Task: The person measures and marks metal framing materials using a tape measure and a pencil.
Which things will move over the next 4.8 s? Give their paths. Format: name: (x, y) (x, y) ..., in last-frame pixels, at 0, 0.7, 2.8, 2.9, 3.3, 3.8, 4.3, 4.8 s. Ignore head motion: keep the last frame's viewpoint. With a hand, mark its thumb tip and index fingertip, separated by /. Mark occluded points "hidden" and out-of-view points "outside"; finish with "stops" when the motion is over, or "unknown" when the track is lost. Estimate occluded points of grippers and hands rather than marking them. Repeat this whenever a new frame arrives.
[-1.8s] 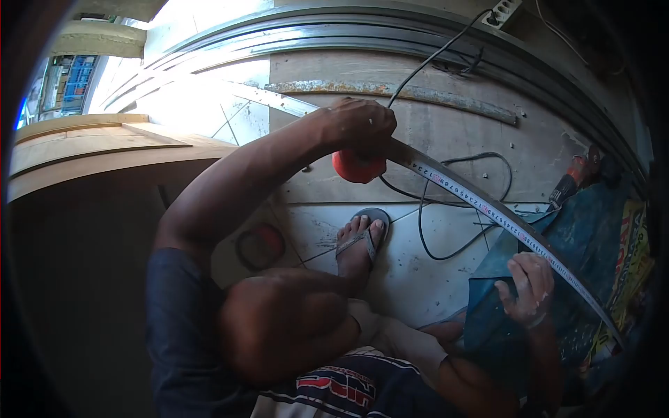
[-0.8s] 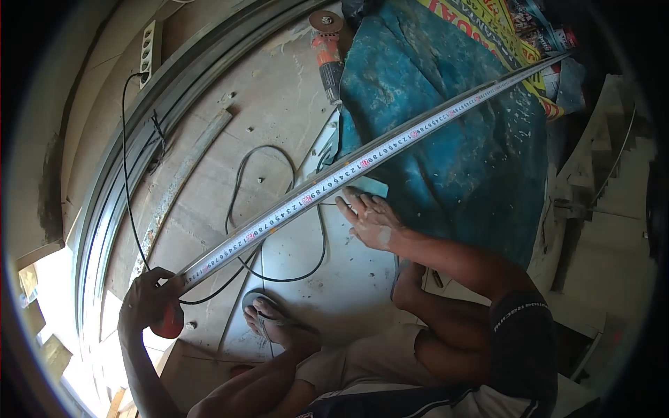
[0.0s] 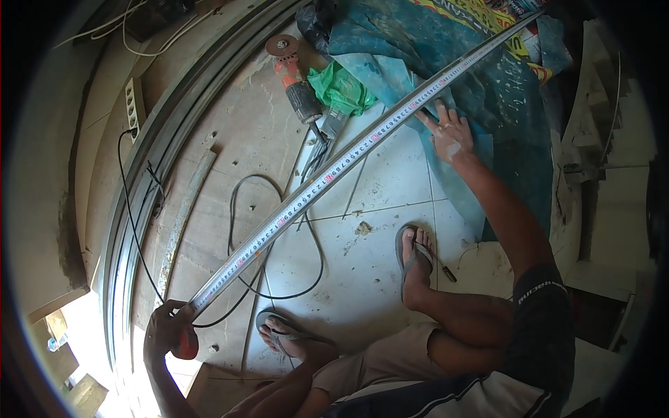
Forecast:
yellow and black screwdriver: (445, 270) (445, 270) hidden hidden hidden (341, 226) (301, 281) (270, 294)
teal tarp: (470, 89) (489, 145) (391, 94) stops
right hand: (440, 132)/(420, 107) (435, 210)/(435, 196) unknown

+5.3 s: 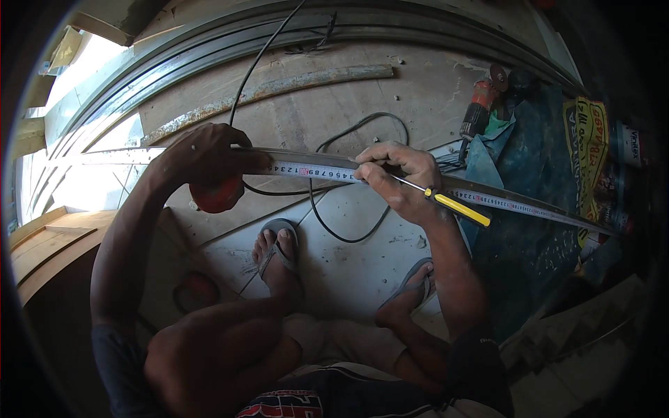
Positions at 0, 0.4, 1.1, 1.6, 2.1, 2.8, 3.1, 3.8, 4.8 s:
yellow and black screwdriver: (435, 195) (427, 192) (417, 202) stops
right hand: (369, 167)/(366, 160) (360, 170)/(360, 167) stops

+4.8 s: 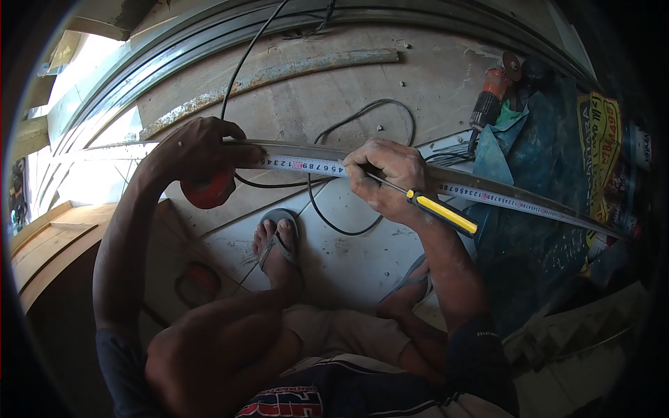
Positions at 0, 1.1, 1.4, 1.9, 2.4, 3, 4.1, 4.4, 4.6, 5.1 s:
yellow and black screwdriver: (416, 198) (417, 196) (417, 196) (418, 192) (419, 192) (418, 191) (418, 193) (418, 192) (417, 195) (404, 269)
left hand: (256, 154)/(239, 149) (257, 157)/(238, 150) (255, 156)/(238, 150) (255, 156)/(240, 149) (261, 161)/(246, 149) (257, 156)/(240, 147) (252, 154)/(249, 156) (254, 157)/(250, 154) (255, 155)/(237, 149) (256, 155)/(247, 137)
right hand: (354, 167)/(357, 166) (355, 165)/(357, 164) (355, 166)/(356, 165) (355, 163)/(357, 164) (353, 166)/(356, 166) (354, 164)/(356, 165) (351, 170)/(357, 166) (351, 169)/(356, 165) (353, 169)/(358, 166) (422, 297)/(427, 289)

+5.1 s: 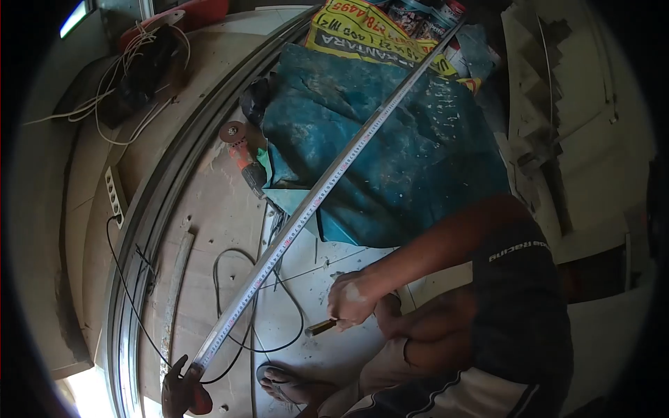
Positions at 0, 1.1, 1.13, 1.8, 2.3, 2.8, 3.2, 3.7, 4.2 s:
red tape measure: (199, 400) (300, 356) (305, 355) (319, 343) (320, 338) (335, 324) (349, 306) (356, 295) (352, 294)
yellow and black screwdriver: (322, 326) (370, 254) stops
left hand: (193, 368)/(186, 363) (284, 339)/(286, 347) (287, 337)/(289, 346) (309, 313)/(310, 328) (310, 310)/(310, 318) (317, 301)/(319, 311) (334, 279)/(333, 291) (338, 277)/(339, 288) (337, 277)/(339, 286)
right hand: (342, 329)/(346, 318) (415, 151)/(394, 153) (414, 150)/(394, 152) (412, 152)/(407, 156) (411, 152)/(405, 155) (425, 137)/(420, 138) (433, 109)/(427, 105) (442, 116)/(430, 119) (433, 131)/(417, 136)

